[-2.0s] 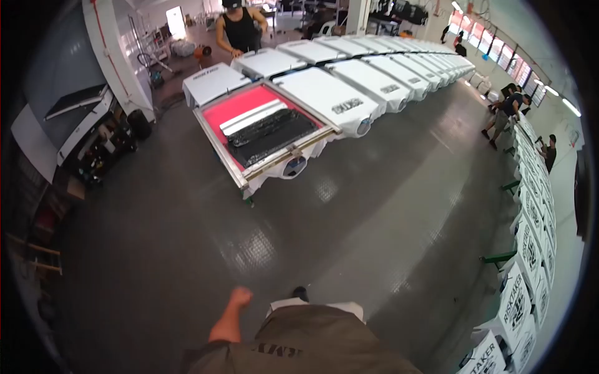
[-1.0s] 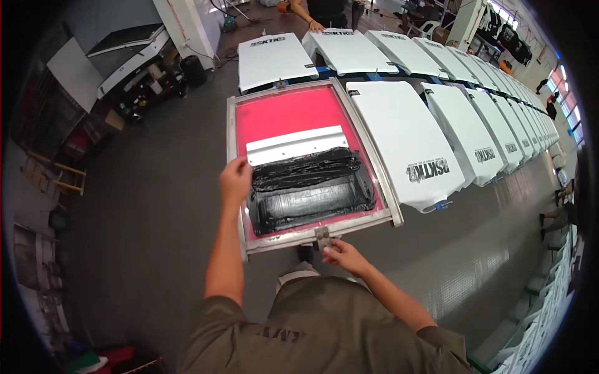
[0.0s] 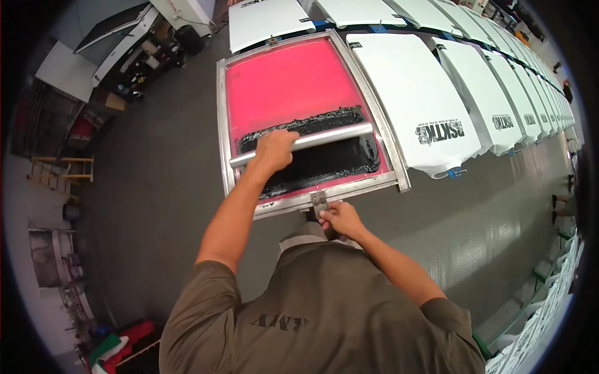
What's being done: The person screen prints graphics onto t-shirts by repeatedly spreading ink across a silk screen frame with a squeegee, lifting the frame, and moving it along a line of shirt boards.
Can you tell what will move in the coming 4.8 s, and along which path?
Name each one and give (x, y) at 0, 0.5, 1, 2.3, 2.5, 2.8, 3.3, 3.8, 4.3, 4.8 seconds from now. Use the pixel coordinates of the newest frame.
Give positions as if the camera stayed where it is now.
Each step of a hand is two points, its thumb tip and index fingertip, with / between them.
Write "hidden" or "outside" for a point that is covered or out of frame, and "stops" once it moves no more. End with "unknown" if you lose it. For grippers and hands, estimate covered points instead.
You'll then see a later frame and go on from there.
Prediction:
aluminium-handled squeegee: (303, 143) (306, 153) (305, 165) (318, 198) (308, 145) (317, 199) (302, 127) (300, 120) (318, 186) (302, 120)
left hand: (284, 148)/(292, 143) (288, 160)/(297, 150) (288, 168)/(296, 161) (257, 203)/(259, 198) (253, 162)/(255, 157) (256, 203)/(259, 199) (294, 132)/(290, 120) (290, 127)/(287, 117) (302, 190)/(307, 182) (271, 136)/(270, 118)
right hand: (321, 213)/(323, 215) (321, 212)/(323, 215) (321, 212)/(323, 217) (371, 166)/(366, 166) (364, 131)/(360, 130) (373, 169)/(367, 168) (346, 120)/(351, 103) (320, 212)/(321, 216) (322, 213)/(321, 214) (335, 210)/(340, 208)

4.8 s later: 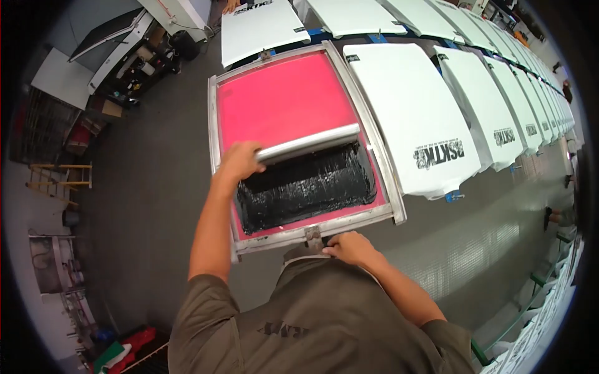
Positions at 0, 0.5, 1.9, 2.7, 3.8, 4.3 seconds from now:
pink silk screen with metal frame: (295, 140) (296, 138) (416, 109) (420, 113) (434, 108) (434, 108)
aluminium-handled squeegee: (294, 149) (289, 155) (432, 111) (431, 113) (460, 169) (448, 139)
left hand: (261, 168)/(259, 149) (230, 180)/(228, 173) (401, 124)/(370, 118) (400, 127)/(380, 127) (422, 185)/(426, 179) (415, 148)/(414, 145)
right hand: (326, 245)/(332, 240) (397, 170)/(392, 183) (479, 178)/(476, 176) (457, 198)/(455, 201) (487, 159)/(485, 154) (477, 136)/(474, 133)

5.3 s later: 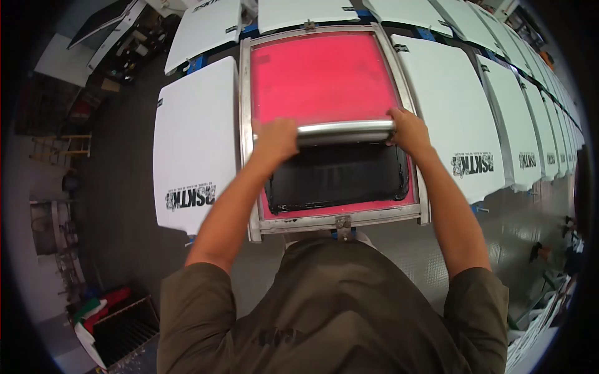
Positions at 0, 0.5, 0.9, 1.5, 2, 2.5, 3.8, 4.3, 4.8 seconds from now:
pink silk screen with metal frame: (329, 122) (334, 121) (336, 128) (338, 126) (336, 118) (449, 123) (463, 123) stops
aluminium-handled squeegee: (329, 131) (336, 116) (350, 214) (334, 135) (325, 138) (439, 125) (466, 121) (484, 133) (496, 188)
left hand: (292, 148)/(291, 137) (327, 131)/(325, 111) (330, 215)/(339, 206) (312, 147)/(313, 128) (258, 152)/(251, 137) (392, 128)/(376, 107) (439, 126)/(426, 119) (455, 137)/(457, 129) (470, 193)/(474, 185)
right hand: (391, 140)/(393, 118) (340, 234)/(339, 239) (340, 236)/(339, 234) (350, 243)/(355, 239) (432, 177)/(423, 184) (509, 183)/(498, 194) (515, 162)/(506, 174) (509, 139)/(507, 127) (516, 181)/(514, 175)

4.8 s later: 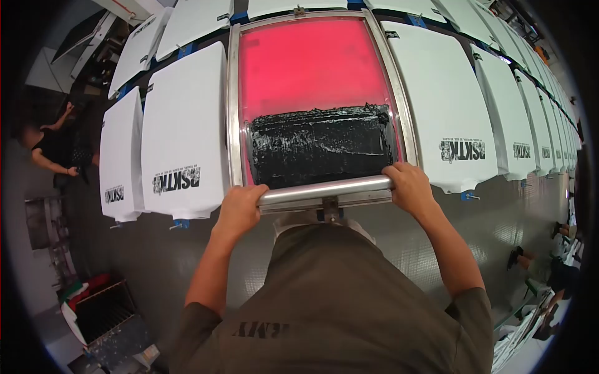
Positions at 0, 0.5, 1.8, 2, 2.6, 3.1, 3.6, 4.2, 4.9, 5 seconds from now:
pink silk screen with metal frame: (316, 105) (316, 105) (316, 105) (319, 100) (319, 106) (323, 102) (321, 102) (446, 108) (457, 109) (454, 107)
aluminium-handled squeegee: (324, 192) (321, 124) (322, 114) (321, 91) (338, 199) (322, 108) (313, 114) (447, 104) (462, 102) (459, 102)
left hand: (256, 197)/(264, 189) (258, 141)/(259, 137) (317, 126)/(313, 112) (311, 108)/(308, 92) (319, 201)/(327, 191) (298, 122)/(302, 101) (245, 129)/(232, 107) (408, 105)/(393, 89) (435, 105)/(423, 95) (431, 106)/(418, 95)
right hand: (395, 181)/(387, 172) (389, 127)/(383, 123) (380, 135)/(392, 126) (338, 218)/(342, 214) (331, 217)/(329, 216) (339, 223)/(342, 222) (421, 154)/(412, 163) (511, 165)/(500, 172) (510, 149)/(501, 159) (508, 149)/(500, 158)

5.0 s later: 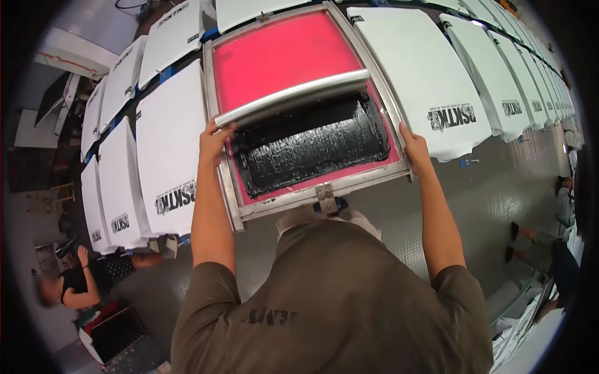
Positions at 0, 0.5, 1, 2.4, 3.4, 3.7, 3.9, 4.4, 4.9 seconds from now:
aluminium-handled squeegee: (292, 96) (293, 100) (296, 105) (301, 129) (313, 177) (309, 150) (305, 136) (309, 141) (295, 107)
left hand: (235, 126)/(227, 119) (235, 127)/(229, 122) (234, 131)/(227, 118) (241, 149)/(247, 138) (252, 201)/(259, 189) (248, 171)/(251, 164) (245, 160)/(244, 155) (246, 165)/(247, 161) (256, 132)/(251, 119)
right hand: (401, 124)/(399, 138) (401, 126)/(399, 139) (373, 108)/(384, 84) (368, 116)/(358, 109) (384, 161)/(373, 153) (375, 135)/(371, 133) (375, 122)/(369, 119) (378, 127)/(370, 122) (360, 105)/(359, 87)

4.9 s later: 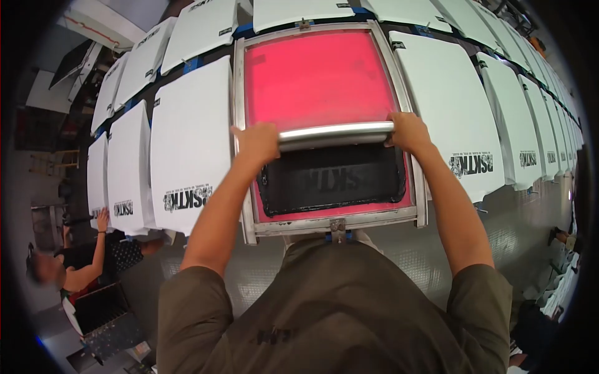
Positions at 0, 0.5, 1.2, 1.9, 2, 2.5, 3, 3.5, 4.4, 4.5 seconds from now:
pink silk screen with metal frame: (326, 122) (329, 120) (329, 125) (330, 123) (331, 119) (428, 122) (471, 123) (469, 126) (466, 120) (466, 120)
aluminium-handled squeegee: (326, 135) (333, 114) (339, 204) (322, 137) (322, 138) (413, 126) (468, 117) (470, 121) (482, 139) (481, 158)
left hand: (282, 153)/(278, 138) (324, 132)/(321, 114) (326, 212)/(331, 199) (250, 158)/(245, 144) (251, 159)/(248, 146) (356, 138)/(341, 106) (439, 123)/(428, 113) (443, 129)/(431, 116) (449, 143)/(453, 136) (449, 164)/(456, 155)
right hand: (390, 144)/(393, 126) (336, 242)/(337, 240) (337, 243)/(336, 241) (438, 181)/(437, 185) (434, 178)/(426, 184) (499, 186)/(487, 196) (520, 168)/(509, 177) (516, 162)/(507, 173) (507, 144)/(504, 137) (504, 158)/(503, 151)

